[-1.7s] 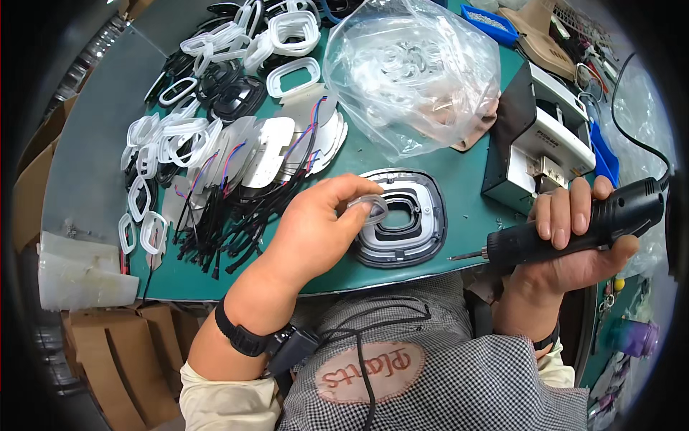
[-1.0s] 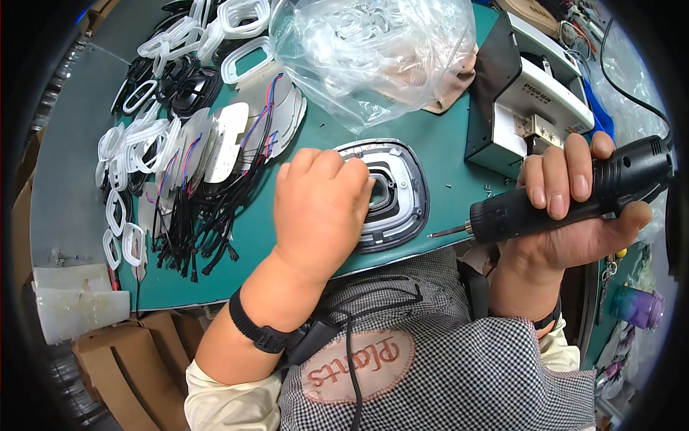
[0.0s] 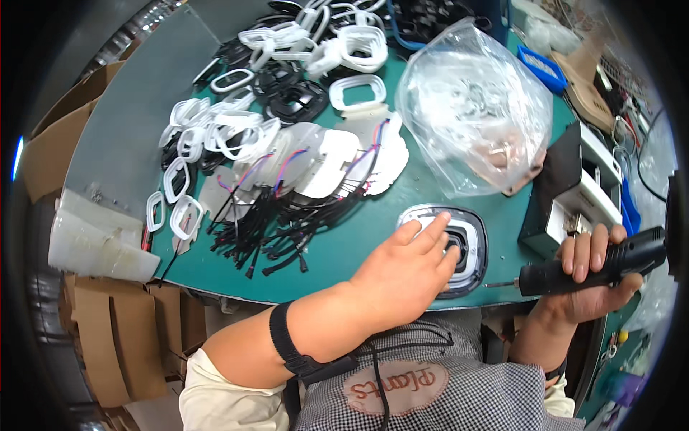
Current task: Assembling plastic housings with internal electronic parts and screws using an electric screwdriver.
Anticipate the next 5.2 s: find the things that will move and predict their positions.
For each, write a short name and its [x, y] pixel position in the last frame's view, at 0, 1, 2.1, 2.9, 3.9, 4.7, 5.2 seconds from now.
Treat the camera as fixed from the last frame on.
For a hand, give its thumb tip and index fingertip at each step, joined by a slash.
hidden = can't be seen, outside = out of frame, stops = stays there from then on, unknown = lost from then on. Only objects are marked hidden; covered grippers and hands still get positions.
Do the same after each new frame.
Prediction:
black electric screwdriver: [592, 266] [586, 241] [592, 262] [594, 263] [604, 266] [602, 248] [610, 232]
silver LED board with wires: hidden hidden hidden [355, 176] [395, 238] [351, 211] [351, 211]
white plastic ring frame: hidden [227, 125] hidden [213, 179] stops
left hand: [441, 282]/[453, 250] [228, 160]/[232, 145] [226, 176]/[217, 148] [329, 204]/[334, 173] [377, 285]/[384, 204] [315, 153]/[303, 121] [399, 44]/[398, 32]
right hand: [638, 286]/[616, 226] [631, 259]/[607, 208] [640, 284]/[618, 222] [642, 289]/[619, 223] [652, 307]/[636, 226] [643, 284]/[625, 210] [645, 260]/[622, 214]

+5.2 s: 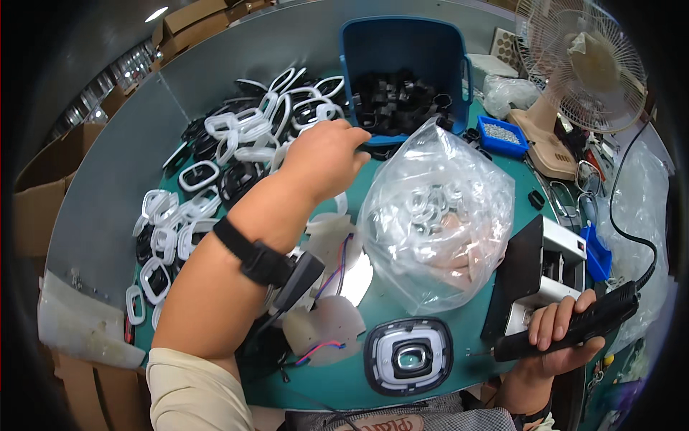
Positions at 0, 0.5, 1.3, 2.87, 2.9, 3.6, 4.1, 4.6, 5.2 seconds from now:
black electric screwdriver: [568, 326] [574, 320] [571, 322] [559, 387] [558, 387] [554, 377] [548, 378] [546, 377] [544, 368]
small black plastic collar: hidden hidden [360, 158] [402, 355] [402, 355] [413, 349] stops
small black plastic collar: hidden hidden [357, 159] [309, 240] stops
small black plastic collar: hidden hidden [363, 162] [323, 242] stops
left hand: [363, 157]/[362, 141] [399, 108]/[389, 67] [350, 169]/[358, 150] [397, 373]/[401, 368] [401, 373]/[405, 369] [402, 364]/[402, 359] [406, 362]/[401, 358] [400, 362]/[404, 360] [400, 364]/[404, 360]
right hand: [603, 344]/[583, 304] [596, 339]/[577, 310] [602, 336]/[581, 305] [596, 412]/[591, 358] [596, 412]/[591, 358] [596, 398]/[589, 347] [600, 398]/[593, 340] [607, 392]/[599, 334] [604, 364]/[594, 332]

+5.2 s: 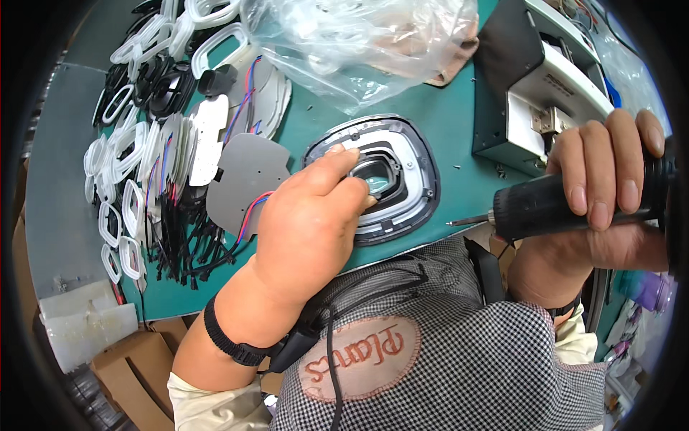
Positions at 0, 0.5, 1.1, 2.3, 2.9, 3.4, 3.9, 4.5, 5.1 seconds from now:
black electric screwdriver: [587, 198] [586, 195] [597, 200] [606, 177] [580, 154] [572, 132] [547, 124] [576, 107] [668, 195]
black housing with white inner ring: [375, 179] [375, 179] [375, 179] [375, 179] [392, 184] stops
silver LED board with wires: [248, 183] [248, 183] [265, 186] [350, 187] [384, 181] [386, 180] [384, 183] [384, 177] [390, 178]
left hand: [361, 200]/[361, 191] [294, 216]/[211, 147] [295, 219]/[220, 178] [341, 253]/[298, 143] [381, 240]/[362, 133] [382, 239]/[361, 133] [386, 242]/[360, 134] [388, 234]/[357, 135] [373, 237]/[356, 134]

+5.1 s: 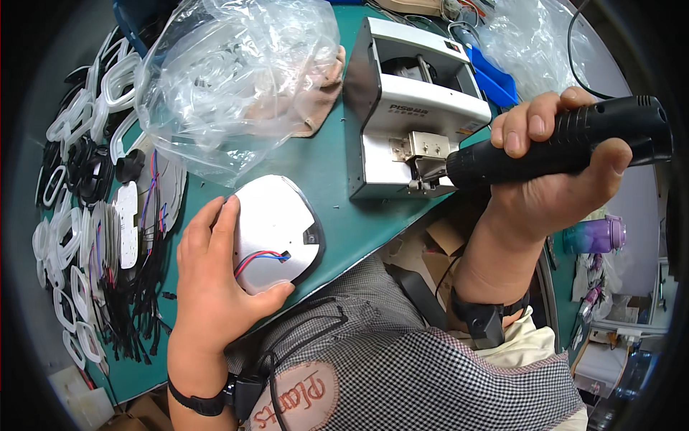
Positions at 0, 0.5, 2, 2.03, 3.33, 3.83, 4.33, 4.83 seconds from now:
black electric screwdriver: [558, 145] [535, 151] [137, 252] [147, 255] [504, 252] [566, 276] [436, 172] [237, 224]
black housing with white inner ring: [278, 235] [272, 240] [231, 250] [231, 255] [263, 250] [177, 289] [116, 415] outside
silver LED board with wires: [271, 233] [265, 237] [206, 255] [207, 258] [253, 250] [158, 297] [118, 423] outside
left hand: [274, 287]/[233, 202] [271, 289]/[224, 203] [268, 284]/[202, 205] [272, 286]/[206, 208] [289, 281]/[224, 202] [229, 305]/[134, 236] [132, 427]/[119, 417] outside
right hand: [634, 175]/[566, 86] [632, 194]/[544, 75] [200, 374]/[128, 227] [200, 370]/[136, 231] [513, 378]/[442, 176] [614, 339]/[545, 178] [575, 177]/[434, 55] [268, 120]/[196, 154]

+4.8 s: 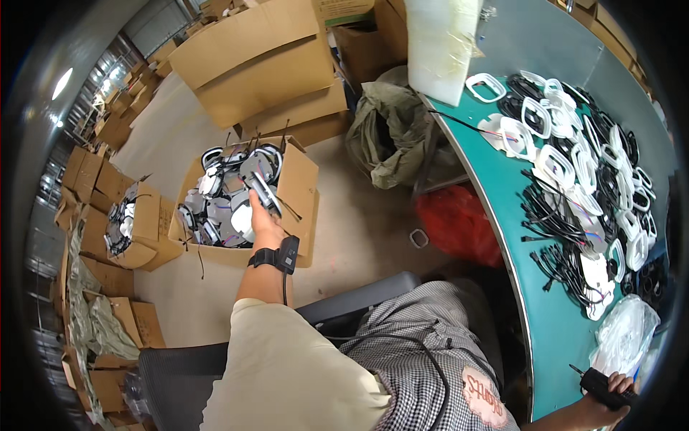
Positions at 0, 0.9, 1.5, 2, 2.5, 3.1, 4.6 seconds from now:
black electric screwdriver: [608, 392] [604, 391] [597, 411] [590, 413] [586, 418] [580, 425] [583, 430]
black housing with white inner ring: [264, 192] [261, 165] hidden hidden hidden hidden hidden
silver LED board with wires: [259, 193] [260, 165] hidden hidden hidden hidden hidden
black plastic housing: [612, 220] [612, 220] [612, 220] [610, 220] [606, 210] [596, 327] [569, 355]
left hand: [249, 191]/[264, 197] [296, 166]/[299, 170] [555, 236]/[562, 233] [606, 207]/[608, 209] [599, 213]/[603, 206] [585, 332]/[596, 319] [622, 341]/[627, 339]

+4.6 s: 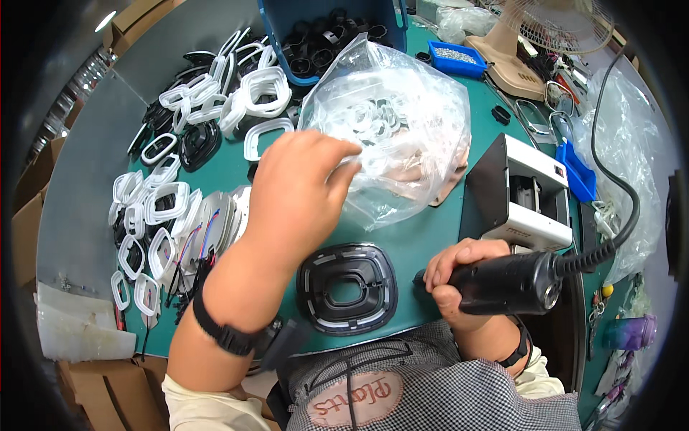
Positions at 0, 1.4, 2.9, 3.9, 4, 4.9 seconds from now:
small black plastic collar: [254, 172] [254, 172] [254, 172] [266, 174] [263, 175] [338, 294]
clear plastic lens: hidden [324, 257] [355, 290] [349, 291] stops
left hand: [349, 169]/[349, 155] [325, 254]/[325, 237] [350, 322]/[350, 296] [252, 188]/[257, 180] [253, 190]/[258, 181] [339, 313]/[340, 306]
right hand: [428, 294]/[463, 253] [436, 281]/[472, 243] [445, 278]/[478, 238] [447, 290]/[478, 244] [446, 289]/[478, 244] [445, 280]/[478, 233]

